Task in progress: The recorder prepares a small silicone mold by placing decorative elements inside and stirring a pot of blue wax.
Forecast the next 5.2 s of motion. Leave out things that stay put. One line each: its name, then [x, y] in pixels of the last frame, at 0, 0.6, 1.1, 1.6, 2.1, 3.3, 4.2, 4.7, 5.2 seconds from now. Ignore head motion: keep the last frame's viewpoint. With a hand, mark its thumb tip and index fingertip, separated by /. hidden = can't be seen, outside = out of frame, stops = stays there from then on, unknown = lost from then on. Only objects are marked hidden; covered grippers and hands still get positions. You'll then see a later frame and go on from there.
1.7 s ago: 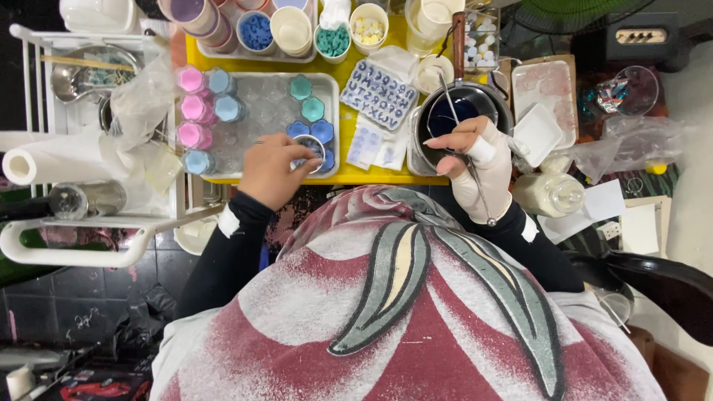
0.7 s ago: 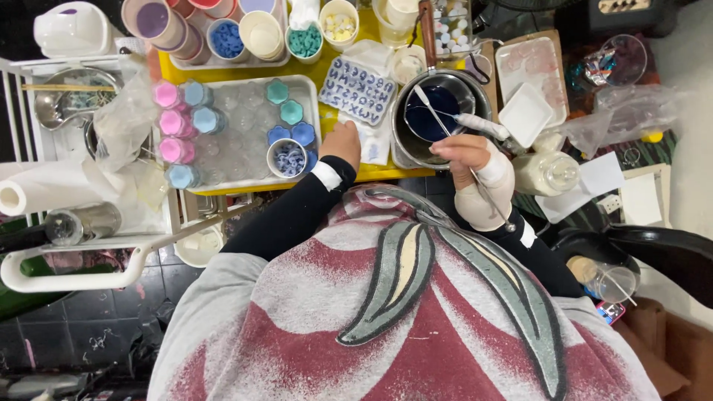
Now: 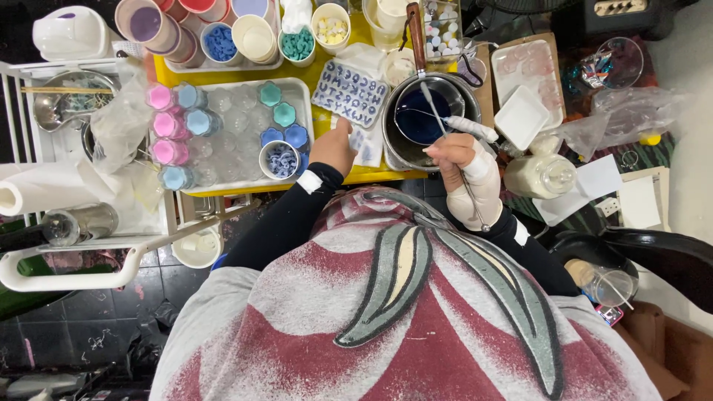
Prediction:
small translucent silicone number mold: [355, 138] [364, 137] [404, 166] [425, 161] [417, 166] [420, 184] [397, 163] stops
long metal stirring spoon with ball end: [453, 156] [430, 146] [456, 151] [487, 127] [481, 127] [475, 129] [476, 109] stops
left hand: [354, 152]/[344, 130] [370, 153]/[344, 104] [381, 148]/[396, 151] [401, 148]/[417, 149] [404, 140]/[417, 149] [412, 147]/[421, 154] [380, 138]/[389, 146] stops
right hand: [439, 158]/[432, 153] [391, 159]/[396, 138] [425, 162]/[423, 159] [442, 154]/[432, 138] [432, 167]/[426, 149] [421, 163]/[432, 152] [430, 152]/[439, 134] [431, 145]/[441, 135] [435, 141]/[437, 134]

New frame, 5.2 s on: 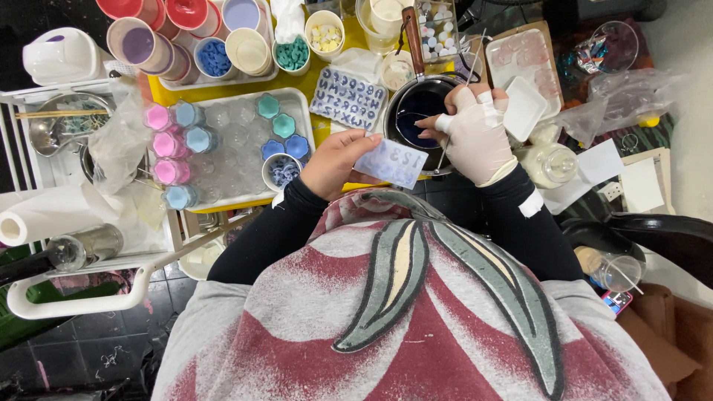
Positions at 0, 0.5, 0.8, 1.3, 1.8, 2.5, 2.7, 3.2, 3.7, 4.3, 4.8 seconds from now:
small translucent silicone number mold: [391, 162] [389, 161] [402, 155] [412, 162] [400, 155] [394, 165] [390, 166] [386, 170] [375, 160] [370, 158] [377, 155]
long metal stirring spoon with ball end: [462, 101] [463, 102] [471, 120] [466, 123] [501, 130] [465, 128] [461, 135] [460, 137] [480, 120] [460, 102] [489, 104]
left hand: [374, 138]/[383, 145] [371, 138]/[381, 144] [383, 138]/[395, 145] [390, 146]/[401, 149] [374, 130]/[385, 137] [379, 125]/[401, 132] [379, 127]/[405, 143] [371, 128]/[394, 135] [354, 128]/[365, 136] [347, 127]/[361, 135] [357, 122]/[369, 131]
right hand: [425, 139]/[426, 132] [425, 136]/[428, 127] [422, 143]/[433, 122] [413, 164]/[416, 136] [459, 138]/[463, 128] [417, 188]/[420, 155] [414, 191]/[420, 164] [416, 188]/[426, 165] [430, 140]/[440, 127] [423, 136]/[426, 130] [443, 125]/[447, 115]

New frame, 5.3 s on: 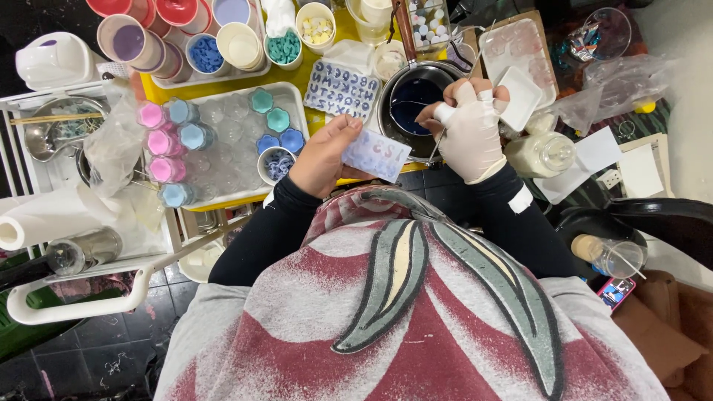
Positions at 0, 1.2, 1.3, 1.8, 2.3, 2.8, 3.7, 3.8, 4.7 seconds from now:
small translucent silicone number mold: [375, 155] [370, 153] [371, 152] [373, 154] [373, 155] [385, 146] [364, 134] [364, 134] [389, 150]
long metal stirring spoon with ball end: [457, 98] [458, 88] [457, 89] [464, 93] [467, 101] [468, 145] [469, 104] [468, 102] [458, 119]
left hand: [354, 122]/[367, 129] [350, 122]/[360, 131] [351, 123]/[360, 132] [351, 124]/[362, 131] [353, 124]/[363, 133] [376, 134]/[375, 131] [363, 130]/[355, 115] [363, 129]/[355, 114] [390, 157]/[387, 126]
right hand: [423, 126]/[425, 124] [418, 125]/[421, 105] [416, 122]/[419, 107] [420, 120]/[428, 114] [420, 123]/[429, 111] [424, 141]/[430, 132] [428, 137]/[429, 126] [426, 138]/[427, 123] [414, 179]/[417, 150]

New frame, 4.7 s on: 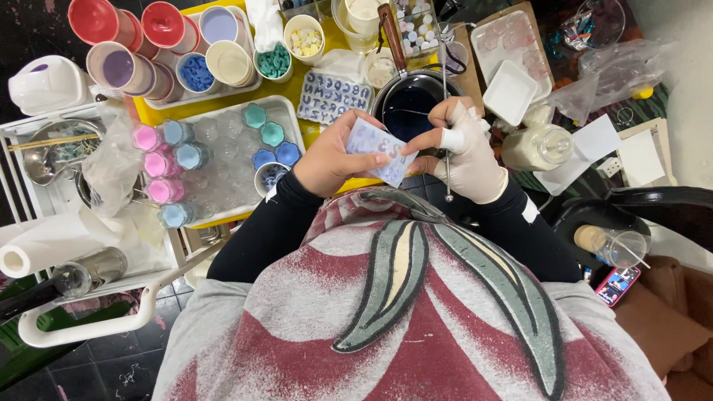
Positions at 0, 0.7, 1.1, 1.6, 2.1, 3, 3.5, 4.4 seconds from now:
small translucent silicone number mold: [380, 151] [379, 152] [380, 151] [377, 158] [377, 150] [374, 140] [367, 137] [374, 137]
long metal stirring spoon with ball end: [446, 117] [439, 127] [441, 122] [437, 128] [443, 126] [451, 122] [458, 114] [450, 117]
left hand: [382, 158]/[377, 128] [382, 157]/[381, 134] [380, 157]/[376, 128] [379, 161]/[384, 138] [379, 157]/[374, 130] [383, 146]/[362, 121] [377, 142]/[358, 117] [382, 142]/[365, 120]
right hand: [406, 179]/[406, 150] [403, 179]/[408, 156] [404, 177]/[403, 151] [402, 184]/[405, 163] [405, 171]/[413, 154] [405, 150]/[414, 136] [411, 142]/[415, 127] [406, 145]/[413, 132]

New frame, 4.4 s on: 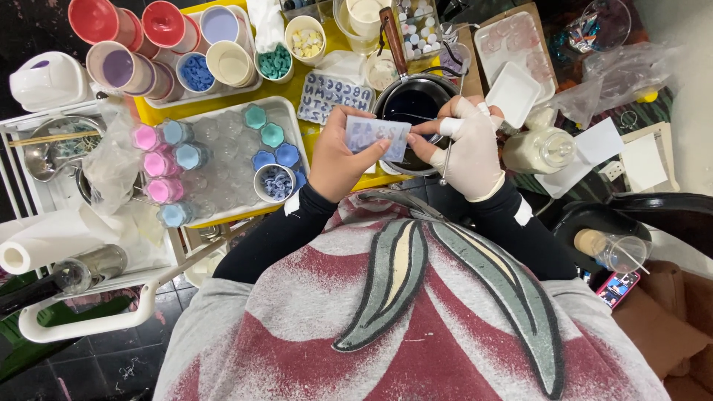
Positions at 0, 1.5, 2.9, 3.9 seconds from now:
small translucent silicone number mold: [377, 138] [376, 140] [352, 144] [360, 146]
long metal stirring spoon with ball end: [453, 119] [450, 121] [448, 99] [457, 107]
left hand: [385, 144]/[368, 121] [385, 145]/[367, 124] [359, 148]/[342, 128] [367, 149]/[350, 131]
right hand: [409, 146]/[416, 134] [406, 147]/[414, 135] [414, 133]/[418, 123] [416, 133]/[423, 127]

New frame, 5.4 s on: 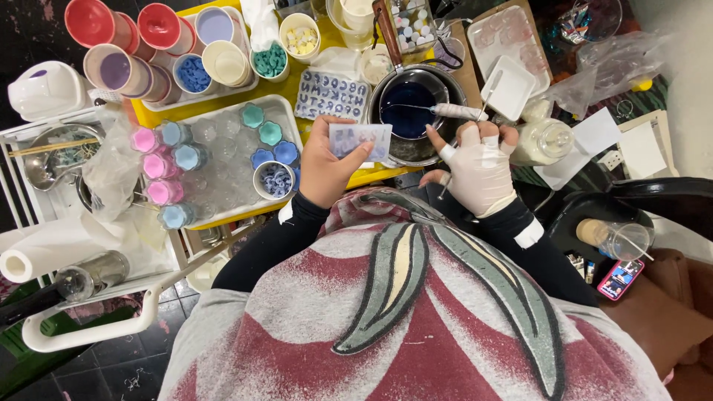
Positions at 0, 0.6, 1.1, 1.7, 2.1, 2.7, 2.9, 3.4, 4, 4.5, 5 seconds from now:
small translucent silicone number mold: [360, 141] [361, 146] [360, 146] [366, 150] [361, 149] [355, 150] [354, 149] [355, 148] [362, 150] [363, 152] [369, 153]
long metal stirring spoon with ball end: [471, 135] [472, 125] [489, 128] [487, 128] [498, 129] [481, 108] [480, 108] [511, 108] [501, 126] [436, 128] [441, 117]
left hand: [368, 145]/[350, 127] [370, 151]/[353, 131] [369, 150]/[351, 132] [374, 153]/[358, 135] [370, 151]/[353, 133] [363, 151]/[346, 133] [361, 150]/[345, 133] [364, 149]/[346, 132] [368, 152]/[353, 134] stops
right hand: [421, 182]/[431, 128] [422, 180]/[432, 119] [440, 170]/[446, 130] [434, 175]/[448, 125] [446, 156]/[453, 138] [424, 137]/[434, 134] [418, 139]/[434, 133] [428, 128]/[463, 104] [448, 120]/[463, 116] [384, 166]/[386, 134] [392, 172]/[394, 130]

